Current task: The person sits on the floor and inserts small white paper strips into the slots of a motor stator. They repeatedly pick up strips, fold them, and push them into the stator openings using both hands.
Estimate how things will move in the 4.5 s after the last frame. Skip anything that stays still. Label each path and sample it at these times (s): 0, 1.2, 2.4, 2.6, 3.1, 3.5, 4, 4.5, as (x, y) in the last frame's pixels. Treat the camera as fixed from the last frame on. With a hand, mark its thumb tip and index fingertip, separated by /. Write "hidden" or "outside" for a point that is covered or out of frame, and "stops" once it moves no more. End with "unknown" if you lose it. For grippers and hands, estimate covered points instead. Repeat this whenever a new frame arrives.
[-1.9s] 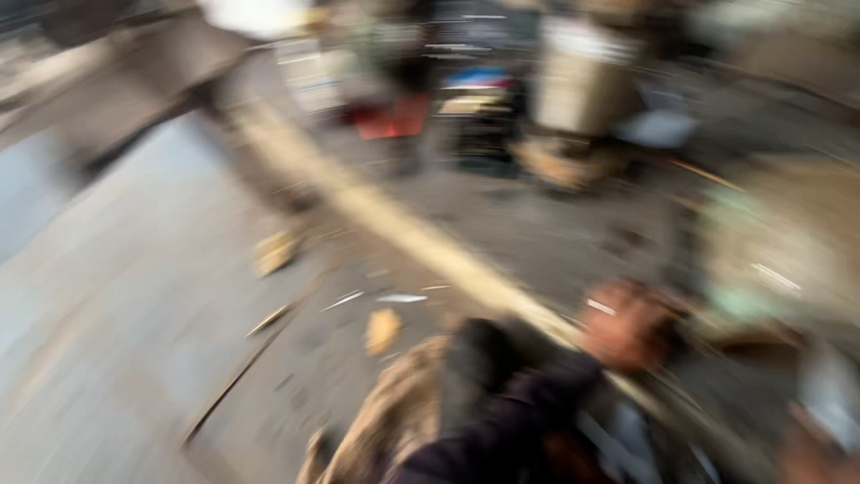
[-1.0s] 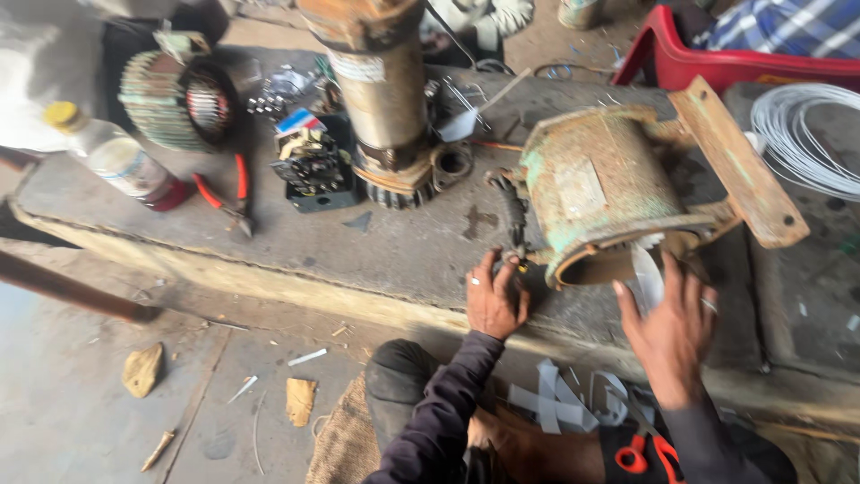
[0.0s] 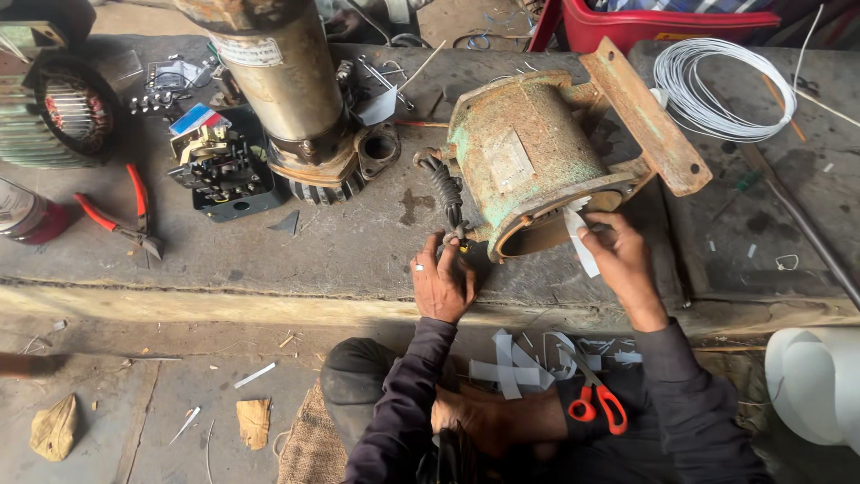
white paper strip: (582, 239) (461, 316) (406, 368) (406, 375) (422, 385) (454, 387) (450, 387) (451, 402)
left hand: (465, 264)/(450, 234) (329, 354)/(302, 334) (267, 396)/(233, 381) (266, 403)/(231, 390) (280, 416)/(251, 401) (307, 418)/(279, 408) (315, 414)/(286, 403) (315, 430)/(289, 418)
right hand: (582, 230)/(588, 217) (461, 317)/(445, 314) (413, 397)/(423, 365) (410, 404)/(421, 369) (437, 416)/(440, 402) (471, 414)/(468, 401) (446, 413)/(469, 387) (462, 430)/(469, 423)

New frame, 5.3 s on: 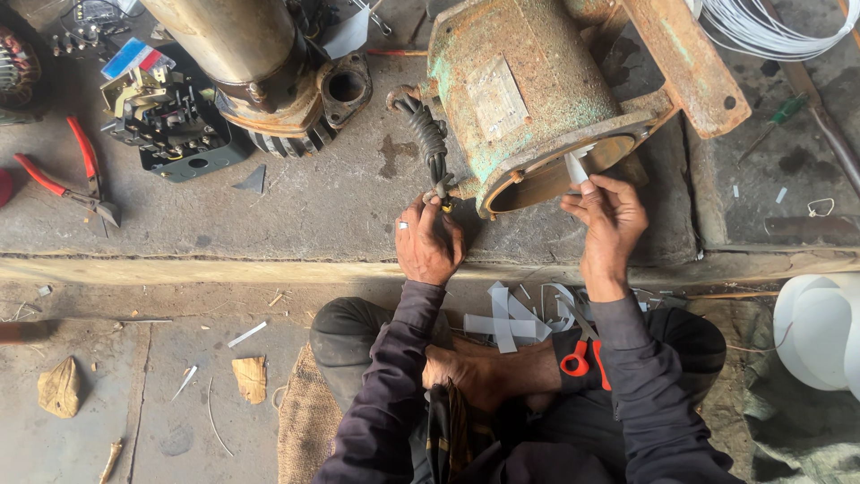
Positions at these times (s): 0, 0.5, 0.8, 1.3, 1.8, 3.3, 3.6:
white paper strip: (576, 168) (585, 181) (580, 188) (563, 193) (552, 185) (556, 166) (554, 167)
left hand: (446, 218)/(432, 195) (454, 229)/(441, 208) (447, 237)/(433, 216) (431, 247)/(415, 226) (420, 242)/(403, 221) (427, 225)/(410, 202) (423, 227)/(406, 205)
right hand: (587, 183)/(591, 176) (591, 195)/(636, 174) (585, 202)/(626, 177) (567, 202)/(606, 180) (555, 191)/(592, 175) (554, 166)/(591, 158) (553, 166)/(588, 159)

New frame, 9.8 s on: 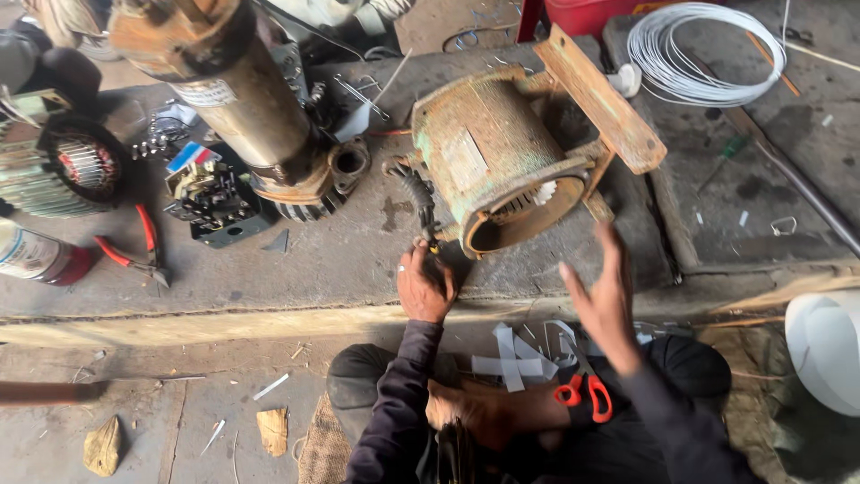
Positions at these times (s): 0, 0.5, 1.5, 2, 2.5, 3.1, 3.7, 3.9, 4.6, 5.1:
white paper strip: (562, 333) (562, 333) (562, 333) (562, 333) (552, 332) (541, 330) (543, 335) (545, 344) (488, 354) (478, 377)
left hand: (443, 255)/(419, 230) (441, 250)/(419, 226) (437, 250)/(414, 225) (430, 252)/(409, 232) (417, 255)/(398, 233) (398, 252)/(380, 230) (390, 248)/(371, 227) (389, 261)/(359, 242) (463, 361)/(450, 333) (438, 369)/(451, 339)
right hand: (563, 265)/(602, 224) (540, 197)/(622, 151) (586, 291)/(596, 262) (530, 385)/(532, 355) (541, 363)/(541, 338) (531, 313)/(538, 311) (531, 322)/(533, 330) (538, 335)/(534, 338) (468, 375)/(478, 360) (444, 387)/(450, 335)

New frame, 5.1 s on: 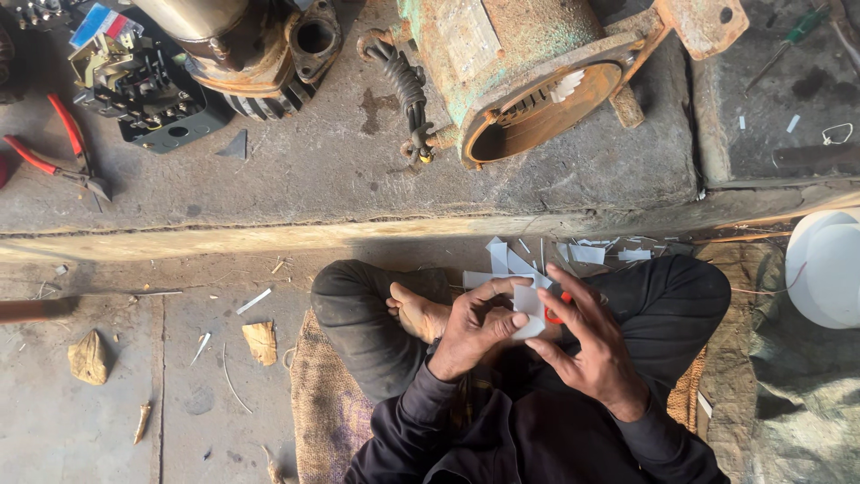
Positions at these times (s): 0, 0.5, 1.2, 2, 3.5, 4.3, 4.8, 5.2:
white paper strip: (529, 309) (530, 312) (539, 305) (531, 291) (535, 108) (545, 110) stops
left hand: (521, 320)/(528, 285) (517, 329)/(529, 293) (518, 314)/(532, 288) (519, 294)/(524, 279) (359, 122)/(349, 106) stops
right hand: (530, 340)/(542, 288) (531, 332)/(527, 317) (528, 318)/(533, 299) (530, 298)/(539, 271) (525, 116)/(543, 92) (536, 98)/(540, 89) (533, 89)/(537, 81) (528, 90)/(537, 86)

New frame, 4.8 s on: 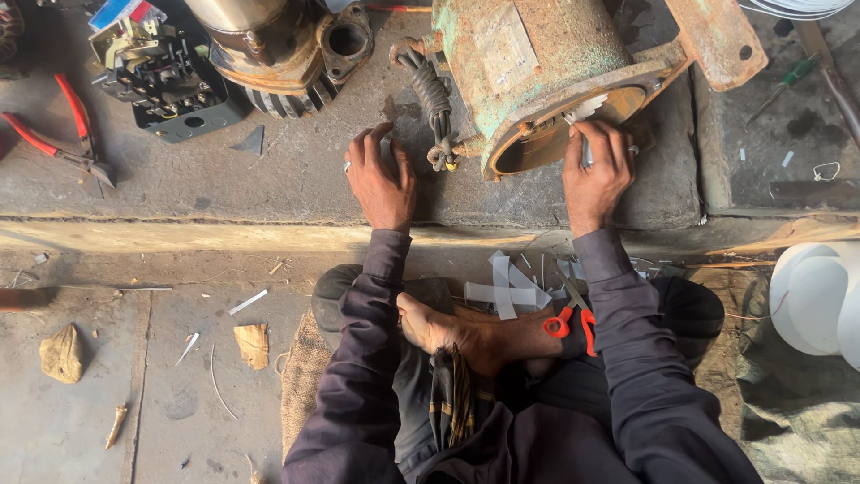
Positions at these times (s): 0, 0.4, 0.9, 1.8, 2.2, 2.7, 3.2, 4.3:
white paper strip: (582, 142) (580, 148) (572, 145) (570, 139) (576, 136) (567, 134) (571, 131) (581, 148)
right hand: (575, 123)/(582, 117) (568, 123)/(579, 120) (563, 127)/(568, 118) (564, 122)/(568, 112) (566, 115)/(572, 106) (551, 125)/(570, 108) (570, 136)/(578, 119) (559, 158)/(602, 129)

